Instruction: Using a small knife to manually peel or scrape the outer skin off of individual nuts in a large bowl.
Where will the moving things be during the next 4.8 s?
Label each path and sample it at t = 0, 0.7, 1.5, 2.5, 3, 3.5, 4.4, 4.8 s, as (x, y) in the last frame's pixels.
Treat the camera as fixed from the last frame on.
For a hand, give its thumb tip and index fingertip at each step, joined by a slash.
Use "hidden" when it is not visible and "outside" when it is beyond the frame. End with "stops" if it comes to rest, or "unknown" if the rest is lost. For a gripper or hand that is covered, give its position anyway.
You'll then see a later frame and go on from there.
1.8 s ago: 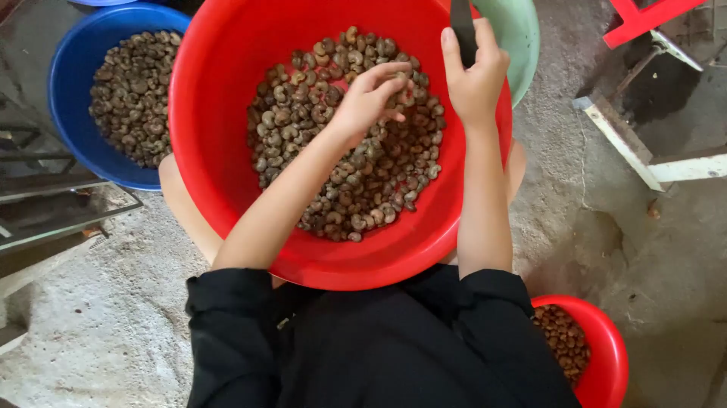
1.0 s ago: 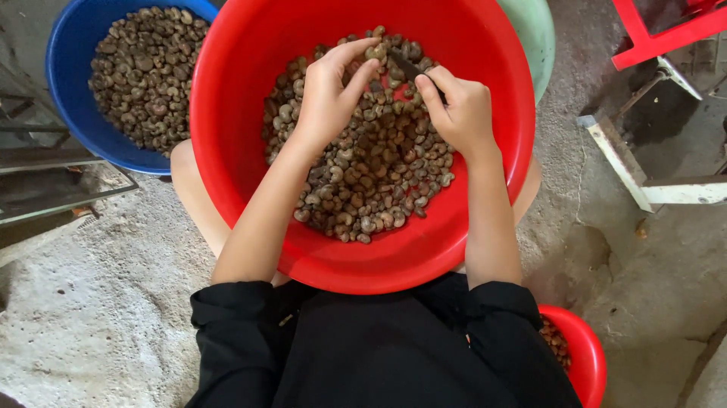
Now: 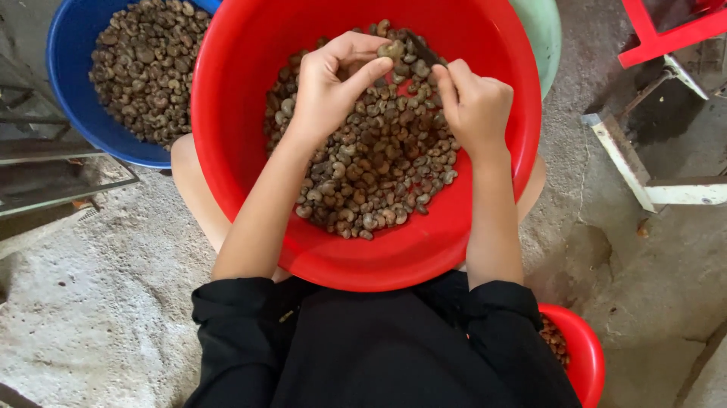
small dark knife: (431, 58) (432, 58) (426, 68) (429, 70) (438, 70) (549, 42) (442, 57) (434, 65)
brown cashew nut: (392, 51) (405, 80) (393, 52) (404, 68) (416, 96) hidden hidden hidden
brown cashew nut: hidden hidden hidden hidden hidden (385, 101) (410, 62) (403, 53)
left hand: (387, 64)/(390, 47) (401, 89)/(410, 71) (390, 67)/(397, 69) (406, 80)/(407, 79) (418, 113)/(410, 106) (388, 84)/(406, 64) (400, 75)/(410, 61) (392, 65)/(406, 50)
right hand: (440, 65)/(449, 84) (417, 78)/(413, 70) (425, 74)/(427, 80) (412, 88)/(421, 79) (434, 76)/(435, 81) (521, 36)/(529, 35) (417, 77)/(426, 51) (429, 77)/(429, 66)

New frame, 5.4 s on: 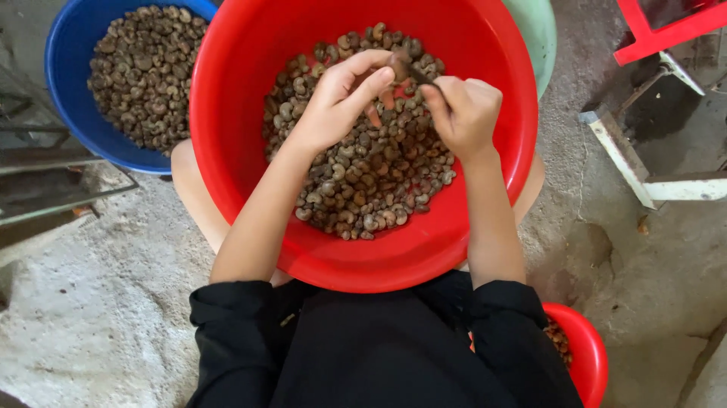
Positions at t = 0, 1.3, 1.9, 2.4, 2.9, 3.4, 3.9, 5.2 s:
small dark knife: (425, 79) (438, 63) (421, 77) (432, 57) (421, 76) (429, 82) (480, 64) (559, 54)
brown cashew nut: (400, 63) (403, 69) (389, 64) (408, 75) (393, 73) (406, 80) hidden hidden
left hand: (389, 76)/(403, 62) (405, 84)/(403, 56) (390, 77)/(386, 51) (406, 91)/(407, 67) (405, 88)/(387, 85) (413, 94)/(401, 93) (436, 120)/(428, 73) (360, 77)/(347, 68)
right hand: (426, 83)/(433, 88) (422, 78)/(432, 78) (430, 79)/(445, 99) (429, 78)/(422, 78) (424, 82)/(422, 86) (429, 88)/(433, 93) (450, 75)/(462, 50) (541, 37)/(571, 19)

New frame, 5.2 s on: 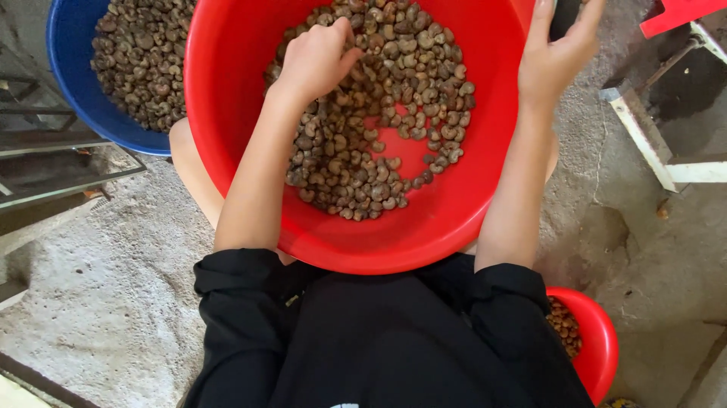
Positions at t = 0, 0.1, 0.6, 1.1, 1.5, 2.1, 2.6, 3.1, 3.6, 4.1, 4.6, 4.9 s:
small dark knife: (565, 16) (558, 14) (530, 12) (412, 37) (417, 36) (429, 30) (435, 29) (456, 19) (432, 30) (434, 29) (451, 22) (443, 23)
grey-brown cashew nut: hidden hidden hidden (390, 6) (388, 11) (390, 14) (410, 46) (421, 39) (390, 16) (408, 48) (401, 26) (392, 34)
left hand: (355, 50)/(341, 40) (366, 40)/(356, 42) (397, 91)/(398, 82) (388, 26)/(390, 23) (386, 30)/(393, 29) (390, 35)/(396, 24) (400, 61)/(392, 37) (413, 65)/(416, 36) (390, 27)/(384, 6) (405, 58)/(406, 39) (399, 39)/(387, 32) (386, 44)/(374, 34)
right hand: outside outside (510, 4)/outside (421, 48)/(420, 47) (429, 45)/(430, 43) (440, 37)/(442, 43) (414, 55)/(425, 49) (434, 47)/(428, 32) (437, 36)/(441, 51) (425, 52)/(429, 52) (453, 40)/(445, 57) (444, 32)/(445, 46)

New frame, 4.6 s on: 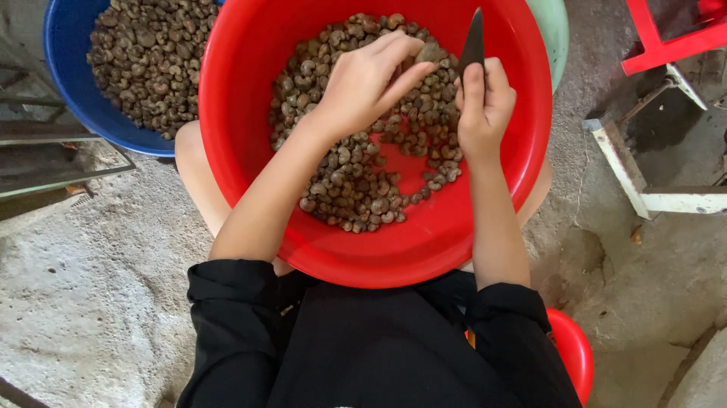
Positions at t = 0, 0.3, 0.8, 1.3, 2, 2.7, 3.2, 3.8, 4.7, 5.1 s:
small dark knife: (473, 53) (465, 53) (465, 57) (467, 58) (550, 41) (461, 44) (449, 57) (461, 54) (481, 48) (452, 58)
grey-brown cashew nut: (431, 53) (421, 60) (429, 67) (449, 72) hidden hidden hidden hidden hidden hidden
brown cashew nut: hidden hidden hidden hidden hidden (437, 47) (425, 44) (431, 39) (449, 65) (426, 35)
left hand: (428, 66)/(416, 58) (415, 69)/(404, 58) (419, 77)/(416, 75) (436, 88)/(444, 66) (399, 91)/(395, 82) (428, 64)/(440, 47) (421, 59)/(427, 56) (416, 50)/(433, 53) (444, 84)/(452, 51) (423, 48)/(421, 21)
right hand: (474, 70)/(463, 84) (466, 61)/(464, 74) (463, 64)/(463, 75) (436, 81)/(443, 63) (526, 36)/(553, 22) (448, 58)/(452, 64) (454, 62)/(460, 76) (467, 63)/(473, 73) (458, 69)/(457, 59) (462, 68)/(463, 83)

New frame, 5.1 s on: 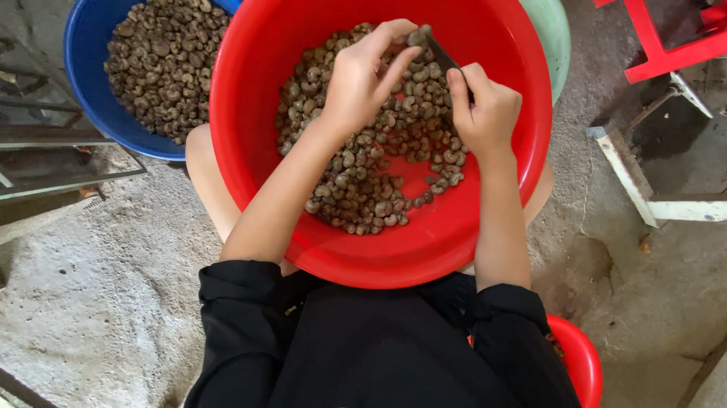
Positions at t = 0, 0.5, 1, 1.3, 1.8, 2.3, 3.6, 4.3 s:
small dark knife: (445, 61) (447, 61) (460, 51) (445, 62) (440, 63) (463, 56) (439, 57) (451, 55)
brown cashew nut: (418, 39) (419, 42) (437, 69) (424, 58) (417, 59) (444, 69) hidden hidden
left hand: (416, 51)/(413, 25) (414, 52)/(413, 24) (435, 86)/(445, 62) (425, 72)/(412, 68) (416, 72)/(404, 67) (427, 86)/(428, 68) (411, 46)/(420, 47) (409, 51)/(417, 57)
right hand: (455, 71)/(457, 85) (456, 68)/(460, 82) (457, 71)/(440, 70) (452, 75)/(450, 75) (447, 70)/(455, 80) (431, 78)/(441, 63) (447, 69)/(445, 69) (458, 63)/(461, 74)

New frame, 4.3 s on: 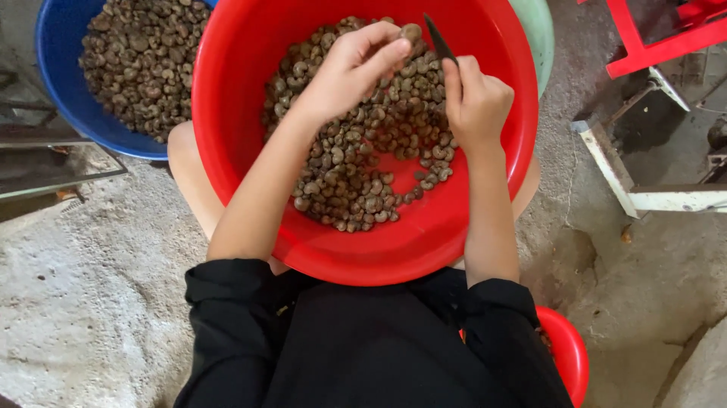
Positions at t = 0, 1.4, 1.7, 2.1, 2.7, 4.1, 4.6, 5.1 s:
small dark knife: (443, 51) (438, 57) (445, 50) (451, 48) (443, 50) (564, 37) (535, 37) (461, 42)
brown cashew nut: (411, 34) (409, 37) (411, 41) (430, 70) (418, 53) hidden hidden hidden
left hand: (402, 47)/(410, 53) (406, 47)/(406, 17) (406, 54)/(406, 27) (423, 91)/(432, 61) (418, 63)/(400, 73) (424, 153)/(409, 143) (416, 190)/(409, 170) (419, 88)/(425, 85)
right hand: (450, 60)/(454, 71) (442, 67)/(444, 80) (451, 57)/(458, 81) (446, 69)/(431, 62) (449, 59)/(448, 78) (556, 33)/(546, 41) (529, 34)/(520, 37) (453, 54)/(456, 63)

